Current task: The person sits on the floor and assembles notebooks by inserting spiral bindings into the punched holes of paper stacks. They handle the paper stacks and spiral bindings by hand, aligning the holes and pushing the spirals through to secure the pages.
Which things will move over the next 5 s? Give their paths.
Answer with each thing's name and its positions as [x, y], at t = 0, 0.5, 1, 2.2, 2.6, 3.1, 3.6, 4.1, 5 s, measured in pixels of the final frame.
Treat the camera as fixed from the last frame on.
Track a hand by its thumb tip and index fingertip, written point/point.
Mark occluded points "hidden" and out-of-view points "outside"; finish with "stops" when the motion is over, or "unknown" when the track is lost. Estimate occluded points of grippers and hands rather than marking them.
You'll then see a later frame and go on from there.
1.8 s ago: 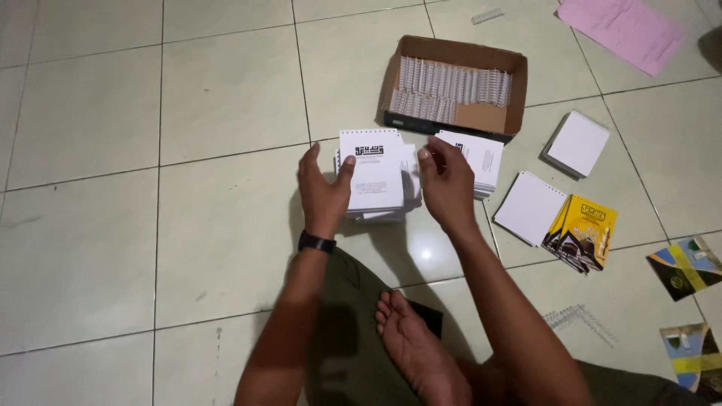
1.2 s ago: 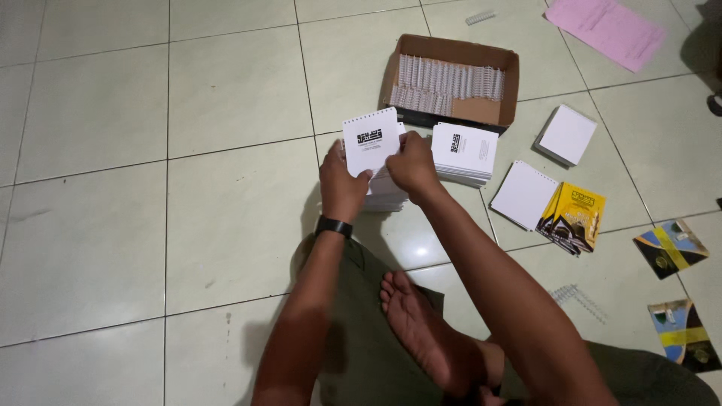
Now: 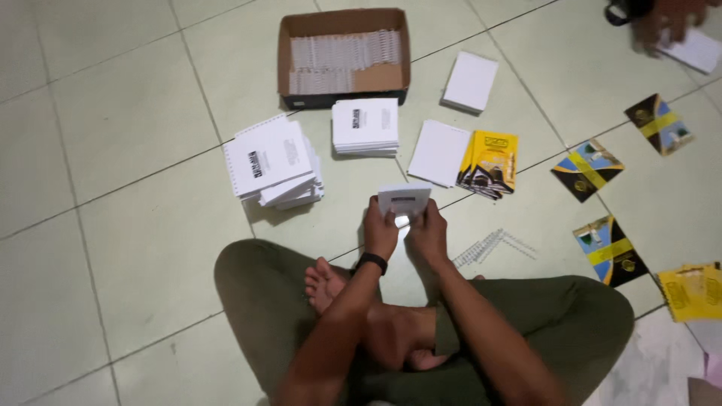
white punched paper stack with logo: [404, 201] [390, 198] [397, 206] [375, 208] [374, 207] [392, 199] [390, 198] [390, 198] [389, 209]
yellow notebook cover: [493, 161] [493, 161] [491, 163] [383, 203] [383, 201] hidden hidden hidden hidden
blank white punched sheet: [439, 153] [439, 153] [439, 153] [440, 151] [417, 174] [399, 199] [395, 202] [395, 201] [393, 208]
left hand: [390, 217]/[388, 206] [387, 212]/[379, 198] [391, 218]/[389, 204] [373, 204]/[368, 200] [369, 204]/[368, 201] [381, 209]/[370, 190] [381, 210]/[375, 197] [381, 211]/[373, 196] [380, 214]/[376, 203]
right hand: [421, 221]/[416, 212] [478, 197]/[483, 159] [489, 196]/[483, 186] [431, 189]/[426, 176] [429, 194]/[420, 188] [403, 217]/[410, 194] [403, 217]/[405, 208] [401, 219]/[402, 214] [394, 239]/[404, 214]

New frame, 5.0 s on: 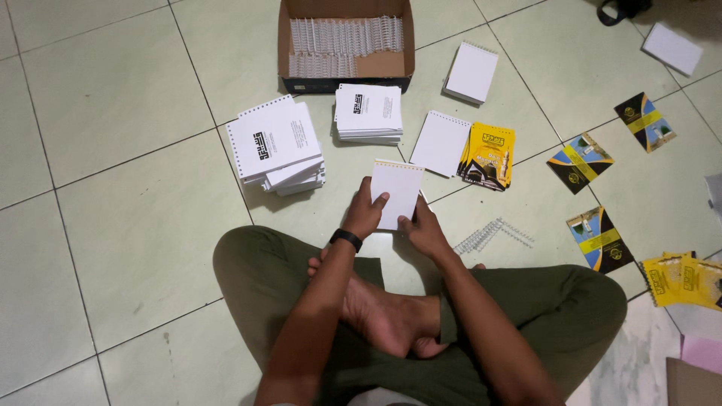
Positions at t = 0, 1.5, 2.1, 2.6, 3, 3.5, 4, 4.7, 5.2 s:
white punched paper stack with logo: [396, 194] [392, 188] [396, 185] [395, 184] [393, 182] [391, 190] [389, 194] [388, 193] [404, 212]
white wire spiral binding: [516, 232] [516, 232] [516, 232] [516, 232] [516, 232] [516, 232] [516, 232] [520, 222] [500, 198]
left hand: [387, 199]/[382, 188] [375, 178]/[379, 176] [385, 194]/[379, 173] [381, 192]/[379, 180] [382, 195]/[376, 183] [383, 193]/[372, 181] [385, 196]/[365, 182] [384, 195]/[366, 182] [406, 214]/[393, 194]
right hand: [401, 223]/[410, 200] [415, 203]/[416, 202] [409, 202]/[410, 191] [405, 200]/[413, 181] [401, 205]/[418, 176] [400, 217]/[418, 183] [447, 209]/[449, 193] [514, 238]/[521, 229] [486, 205]/[487, 201]

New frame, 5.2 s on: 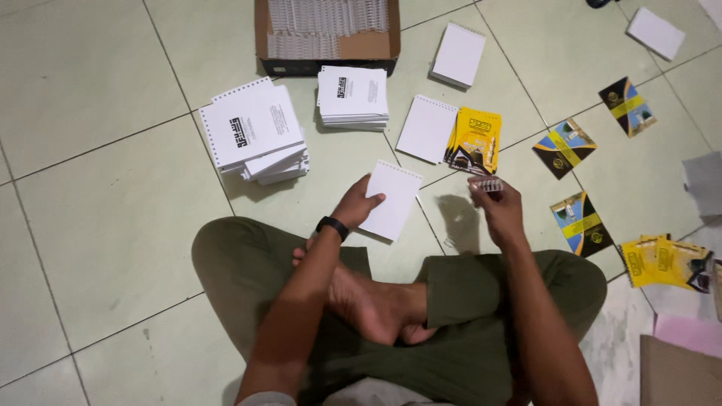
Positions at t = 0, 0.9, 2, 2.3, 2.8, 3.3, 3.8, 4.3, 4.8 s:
white punched paper stack with logo: [389, 201] [391, 216] [395, 225] [394, 227] [394, 225] [392, 225] [394, 229] stops
white wire spiral binding: [486, 185] [419, 185] [416, 193] [417, 196] [416, 194] [415, 195] [422, 209] stops
left hand: [391, 202]/[378, 182] [398, 217]/[392, 197] [403, 223]/[393, 201] [404, 224]/[395, 200] [408, 221]/[397, 198] [401, 228]/[397, 203] [401, 230]/[395, 200] [401, 230]/[396, 200] [404, 232]/[402, 203]
right hand: [472, 192]/[473, 188] [409, 196]/[416, 185] [411, 213]/[416, 196] [413, 215]/[417, 200] [415, 208]/[417, 204] [411, 210]/[418, 205] [406, 206]/[410, 201] [407, 200]/[409, 203] [412, 203]/[411, 204]

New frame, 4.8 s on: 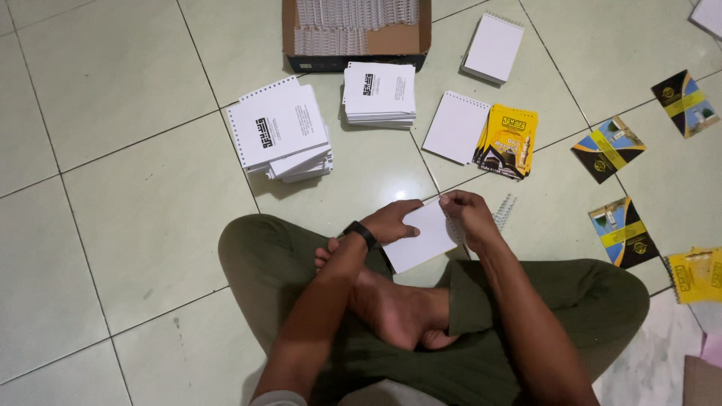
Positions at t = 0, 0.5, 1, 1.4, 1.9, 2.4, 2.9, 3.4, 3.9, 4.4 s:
white wire spiral binding: [451, 219] [449, 207] [440, 200] [441, 199] [442, 199] [444, 196] [442, 193] [441, 193] [445, 197] [448, 202]
left hand: [430, 237]/[428, 205] [430, 235]/[428, 204] [426, 230]/[421, 199] [428, 230]/[424, 201] [424, 230]/[428, 207] [423, 229]/[425, 210] [422, 225]/[425, 208] [418, 225]/[422, 206] [422, 229]/[427, 210] [423, 235]/[429, 215]
right hand: [439, 207]/[438, 207] [441, 207]/[441, 207] [440, 202]/[443, 211] [447, 203]/[448, 212] [443, 207]/[449, 210] [455, 206]/[452, 210] [453, 208]/[456, 212] [456, 211]/[458, 216] [448, 222]/[462, 221] [446, 216]/[453, 214]

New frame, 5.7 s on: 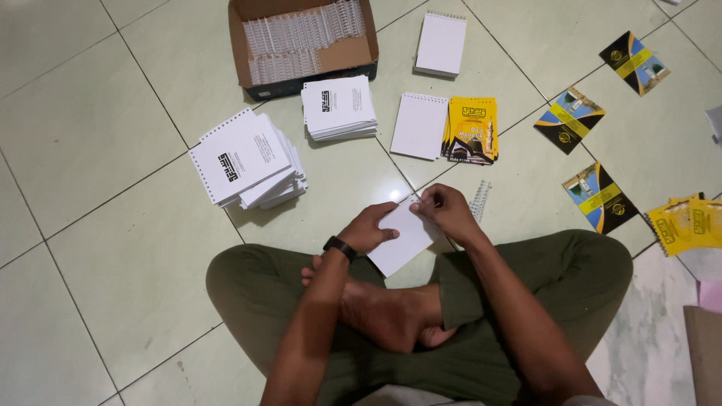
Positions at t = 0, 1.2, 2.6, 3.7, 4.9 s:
white punched paper stack with logo: [402, 235] [418, 203] [413, 215] [388, 177] [442, 47]
white wire spiral binding: [424, 205] [425, 200] [430, 196] [387, 167] [443, 10]
left hand: [405, 239]/[401, 210] [393, 215]/[407, 202] [402, 226]/[407, 209] [375, 195]/[370, 178] [400, 211]/[367, 163]
right hand: [413, 216]/[421, 209] [428, 214]/[433, 203] [417, 206]/[420, 202] [399, 195]/[396, 193] [461, 84]/[470, 59]

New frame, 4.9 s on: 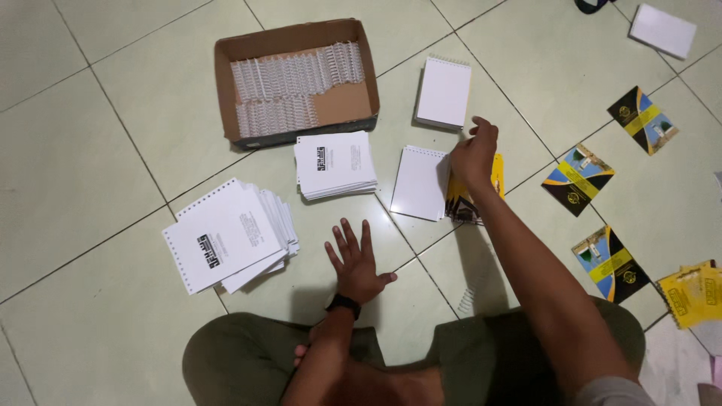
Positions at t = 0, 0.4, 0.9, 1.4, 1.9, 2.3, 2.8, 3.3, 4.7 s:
white punched paper stack with logo: [221, 238] [221, 238] [221, 238] [228, 240] [228, 234] [392, 282] [412, 277] [410, 250] [406, 267]
left hand: [400, 283]/[365, 228] [393, 285]/[363, 229] [375, 253]/[353, 232] [365, 256]/[342, 234] [404, 390]/[428, 391] outside/[397, 371] [412, 303]/[347, 264] [405, 265]/[393, 250] [406, 274]/[396, 264]
right hand: [469, 149]/[478, 123] [362, 157]/[347, 138] [258, 191]/[246, 168] [243, 235]/[228, 209] [269, 245]/[268, 214] [404, 301]/[415, 281] [419, 293]/[426, 271] [425, 270]/[423, 257] [510, 226]/[525, 225]

